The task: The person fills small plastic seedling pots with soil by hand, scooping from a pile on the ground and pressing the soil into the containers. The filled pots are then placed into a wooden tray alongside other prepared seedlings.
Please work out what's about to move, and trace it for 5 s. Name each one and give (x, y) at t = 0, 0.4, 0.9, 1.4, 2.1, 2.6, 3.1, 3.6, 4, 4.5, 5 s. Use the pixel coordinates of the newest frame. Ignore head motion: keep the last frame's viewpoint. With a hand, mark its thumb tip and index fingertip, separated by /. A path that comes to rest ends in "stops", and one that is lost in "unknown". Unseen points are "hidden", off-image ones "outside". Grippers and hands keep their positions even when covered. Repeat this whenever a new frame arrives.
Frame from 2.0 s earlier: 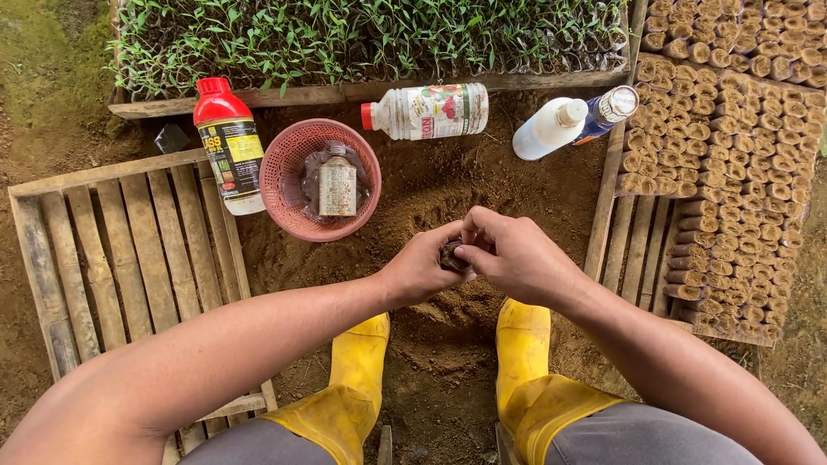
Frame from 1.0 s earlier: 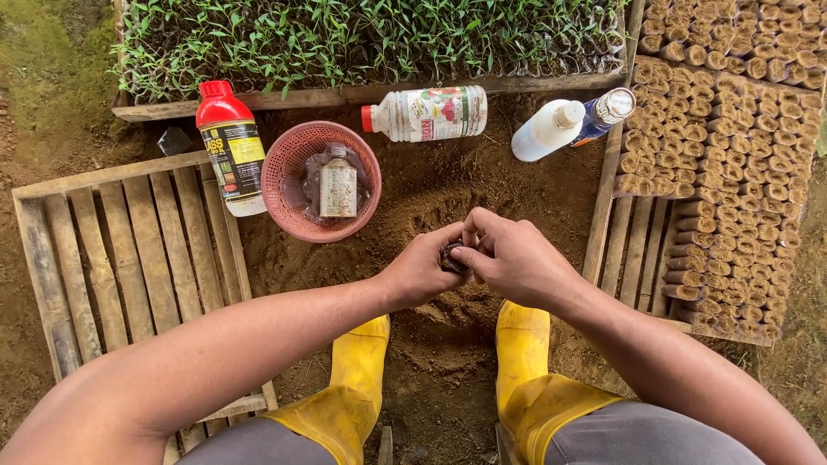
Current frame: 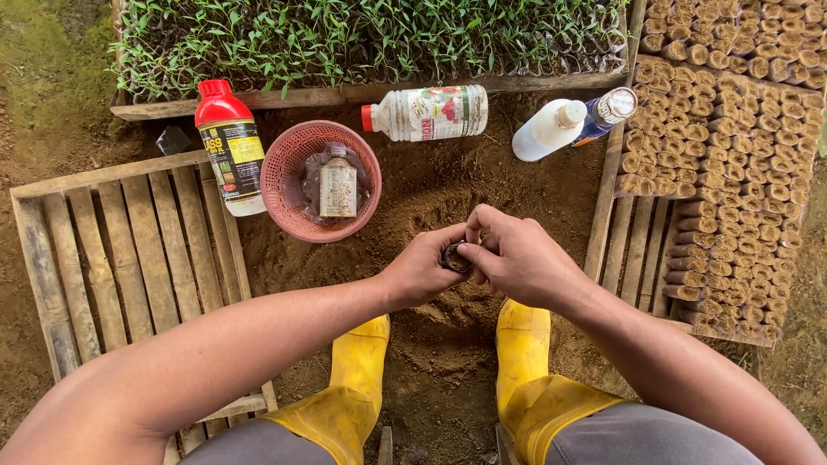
left hand: (474, 273)/(480, 261) (473, 276)/(474, 261) (472, 262)/(480, 247) (469, 256)/(473, 247) (463, 264)/(471, 244) (475, 277)/(477, 251) (481, 279)/(483, 247) (481, 277)/(479, 250) (477, 274)/(477, 248) (490, 287)/(494, 256) (489, 285)/(494, 251)
right hand: (463, 249)/(464, 248) (450, 260)/(467, 250) (466, 233)/(468, 244) (485, 304)/(472, 295) (468, 261)/(458, 260) (477, 242)/(476, 255) (472, 246)/(494, 267) (486, 245)/(455, 245) (476, 241)/(460, 241) (462, 253)/(465, 215) (460, 260)/(465, 219)

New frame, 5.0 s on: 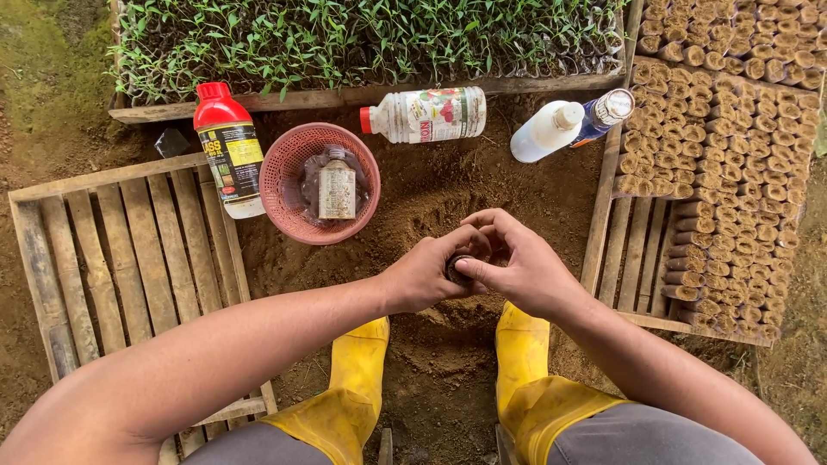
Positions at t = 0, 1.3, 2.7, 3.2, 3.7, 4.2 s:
left hand: (486, 290)/(491, 255) (469, 277)/(481, 259) (470, 275)/(461, 272) (468, 274)/(477, 265) (479, 276)/(479, 262) (476, 271)/(483, 255)
right hand: (457, 265)/(461, 224) (483, 295)/(476, 294) (464, 273)/(458, 256) (474, 264)/(476, 259) (475, 258)/(476, 264) (466, 263)/(474, 268)

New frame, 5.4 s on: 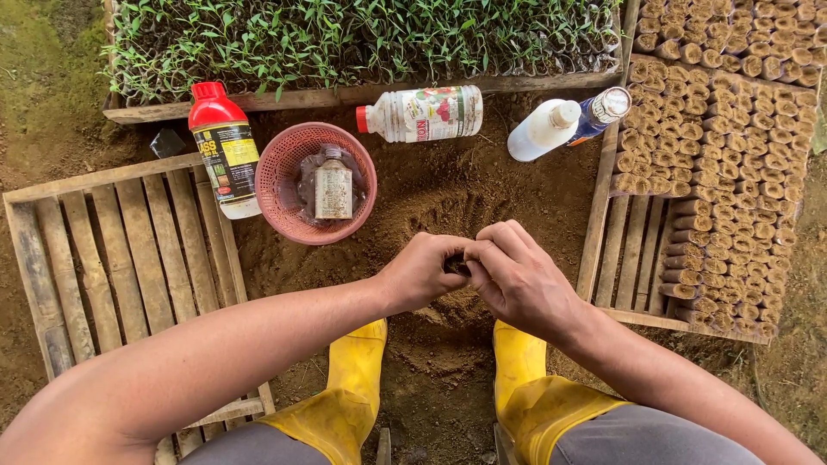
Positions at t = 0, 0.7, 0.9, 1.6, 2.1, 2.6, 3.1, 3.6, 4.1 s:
small soil-filled plastic seedling pot: (456, 264) (457, 265) (458, 264) (455, 262) (456, 260) (470, 263) (502, 266) (507, 257) (514, 267)
left hand: (468, 275)/(469, 274) (485, 277)/(492, 257) (484, 276)/(491, 256) (487, 277)/(490, 256) (482, 273)/(486, 254) (496, 279)/(501, 255) (516, 281)/(517, 256) (519, 266)/(523, 243) (546, 279)/(558, 257)
right hand: (468, 262)/(467, 259) (459, 265)/(465, 235) (461, 264)/(471, 228) (460, 261)/(471, 226) (468, 258)/(478, 222) (465, 267)/(475, 214) (535, 223)/(507, 218) (540, 245)/(537, 220) (522, 261)/(529, 226)

